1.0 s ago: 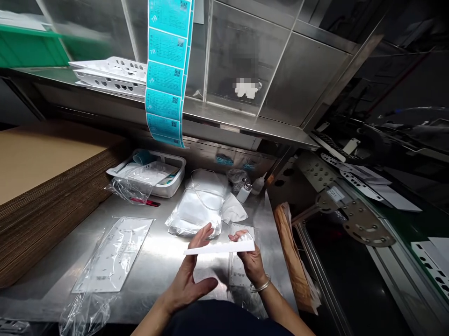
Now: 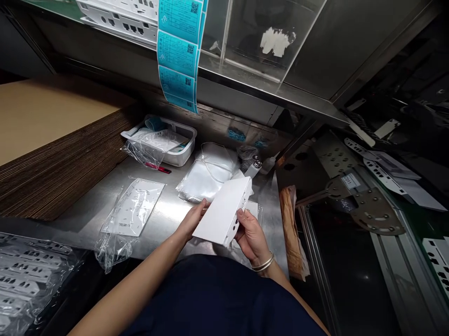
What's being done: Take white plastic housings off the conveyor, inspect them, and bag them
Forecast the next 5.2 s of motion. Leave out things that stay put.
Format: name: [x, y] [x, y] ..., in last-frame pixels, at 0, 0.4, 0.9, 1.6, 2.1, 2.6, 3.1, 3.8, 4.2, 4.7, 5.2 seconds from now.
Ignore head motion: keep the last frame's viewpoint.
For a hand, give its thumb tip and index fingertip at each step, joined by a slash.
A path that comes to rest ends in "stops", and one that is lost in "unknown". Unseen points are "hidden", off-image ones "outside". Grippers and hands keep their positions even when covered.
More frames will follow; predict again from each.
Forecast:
white plastic housing: [224, 212] [228, 213] [228, 212] [227, 212] [229, 215] [225, 217] [226, 216] [202, 226] [212, 198] [211, 193] [208, 194]
small white wipe: hidden hidden hidden hidden hidden hidden hidden [245, 184] [257, 162] [258, 162] [266, 158]
left hand: [208, 198]/[214, 204] [210, 216]/[209, 200] [219, 236]/[213, 201] [221, 231]/[213, 201] [221, 238]/[216, 206] [217, 238]/[210, 205] [216, 238]/[210, 207] [187, 247]/[187, 218] [201, 216]/[194, 196] [199, 213]/[194, 192] [197, 212]/[193, 193]
right hand: [240, 208]/[232, 205] [228, 218]/[223, 217] [226, 219]/[223, 218] [224, 219]/[221, 218] [237, 195]/[253, 190] [246, 185]/[243, 182] [243, 185]/[240, 184] [246, 184]/[247, 178] [261, 163]/[260, 161] [260, 163]/[258, 160] [265, 160]/[265, 154]

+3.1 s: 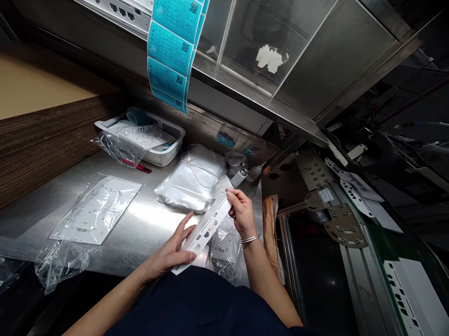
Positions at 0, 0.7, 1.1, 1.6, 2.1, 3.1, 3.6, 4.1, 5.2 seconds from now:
white plastic housing: [206, 227] [179, 234] [195, 202] [192, 197] [188, 198] [191, 192] [185, 198] [107, 227] [175, 209]
small white wipe: hidden [230, 192] [243, 170] [245, 171] [252, 168] [245, 170] [181, 218] [222, 189] hidden
left hand: [192, 252]/[190, 215] [156, 264]/[162, 228] [177, 227]/[173, 203] [176, 224]/[174, 199] [173, 223]/[172, 200] [180, 225]/[174, 197] [176, 230]/[164, 200] [85, 258]/[101, 226] [157, 233]/[152, 214]
right hand: [227, 194]/[224, 193] [231, 192]/[232, 186] [247, 172]/[246, 170] [247, 172]/[245, 169] [251, 170]/[252, 164] [245, 170]/[245, 170] [193, 214]/[179, 209] [217, 188]/[218, 190] [199, 181]/[199, 187]

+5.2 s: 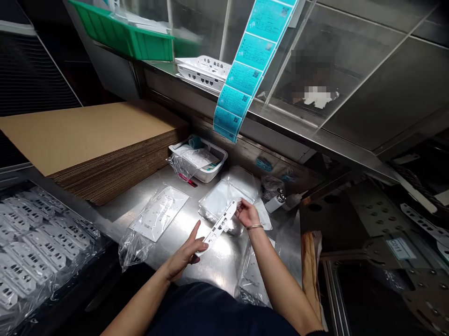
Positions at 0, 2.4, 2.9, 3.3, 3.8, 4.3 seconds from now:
white plastic housing: [220, 223] hidden hidden hidden [159, 210] [159, 210]
white plastic housing: hidden hidden hidden outside [261, 254] [238, 226]
right hand: [238, 200]/[237, 206] outside unknown

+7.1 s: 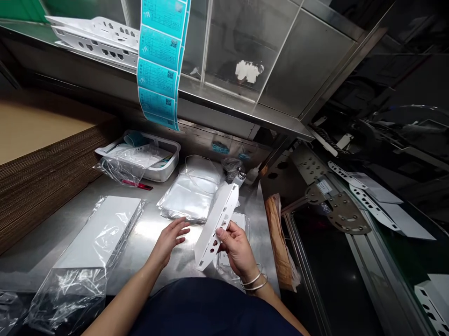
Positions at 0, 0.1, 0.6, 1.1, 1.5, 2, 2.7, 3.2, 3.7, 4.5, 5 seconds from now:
white plastic housing: [216, 226] [216, 227] [216, 229] [176, 228] [137, 222] [144, 215] [161, 206] [168, 204] [162, 204] [152, 204] [158, 213]
small white wipe: hidden hidden hidden hidden hidden hidden [228, 198] [215, 199] [194, 212] [230, 191] hidden
left hand: [185, 221]/[186, 218] [186, 221]/[187, 219] [193, 224]/[193, 218] [162, 235]/[181, 219] [90, 235]/[153, 209] [104, 225]/[158, 203] [137, 216]/[166, 198] [145, 208]/[178, 194] [140, 217]/[162, 198] [120, 218]/[152, 192] [134, 222]/[161, 203]
right hand: [218, 230]/[216, 229] [218, 230]/[215, 229] [215, 231]/[213, 231] [207, 211]/[202, 217] [212, 184]/[217, 186] [206, 185]/[211, 187] [229, 199]/[229, 194] [220, 198]/[213, 192] [192, 217]/[189, 203] [228, 194]/[230, 191] [209, 198]/[212, 202]

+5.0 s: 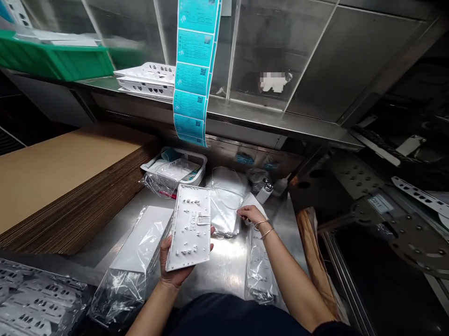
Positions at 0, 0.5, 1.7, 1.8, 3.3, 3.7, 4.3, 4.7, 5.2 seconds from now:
white plastic housing: [190, 226] [184, 226] [193, 224] [187, 229] [265, 256] stops
white plastic housing: hidden hidden hidden hidden outside hidden [447, 311] [241, 280] [227, 239]
clear plastic bag: hidden [224, 212] [220, 212] [220, 213] [266, 278] [269, 283] stops
left hand: [171, 234]/[193, 215] [158, 240]/[188, 215] [173, 236]/[193, 220] [175, 242]/[193, 223] [253, 259]/[249, 248] unknown
right hand: [237, 210]/[239, 214] [223, 214]/[225, 215] [232, 199]/[233, 203] [229, 200]/[230, 204] [276, 256]/[274, 251] unknown

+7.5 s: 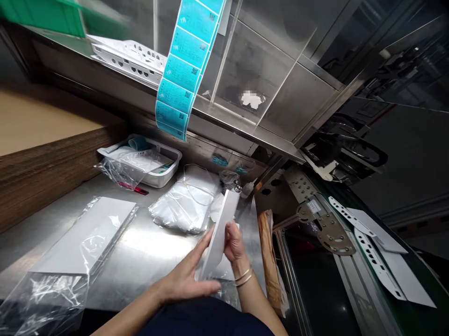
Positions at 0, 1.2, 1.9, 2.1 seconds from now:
white plastic housing: [220, 235] [212, 223] [211, 232] [212, 230]
left hand: [218, 284]/[215, 229] [199, 211]/[205, 217] [184, 229]/[188, 215] [188, 266]/[194, 223]
right hand: [228, 225]/[224, 218] [229, 218]/[226, 219] [219, 226]/[219, 226] [220, 225]/[220, 227]

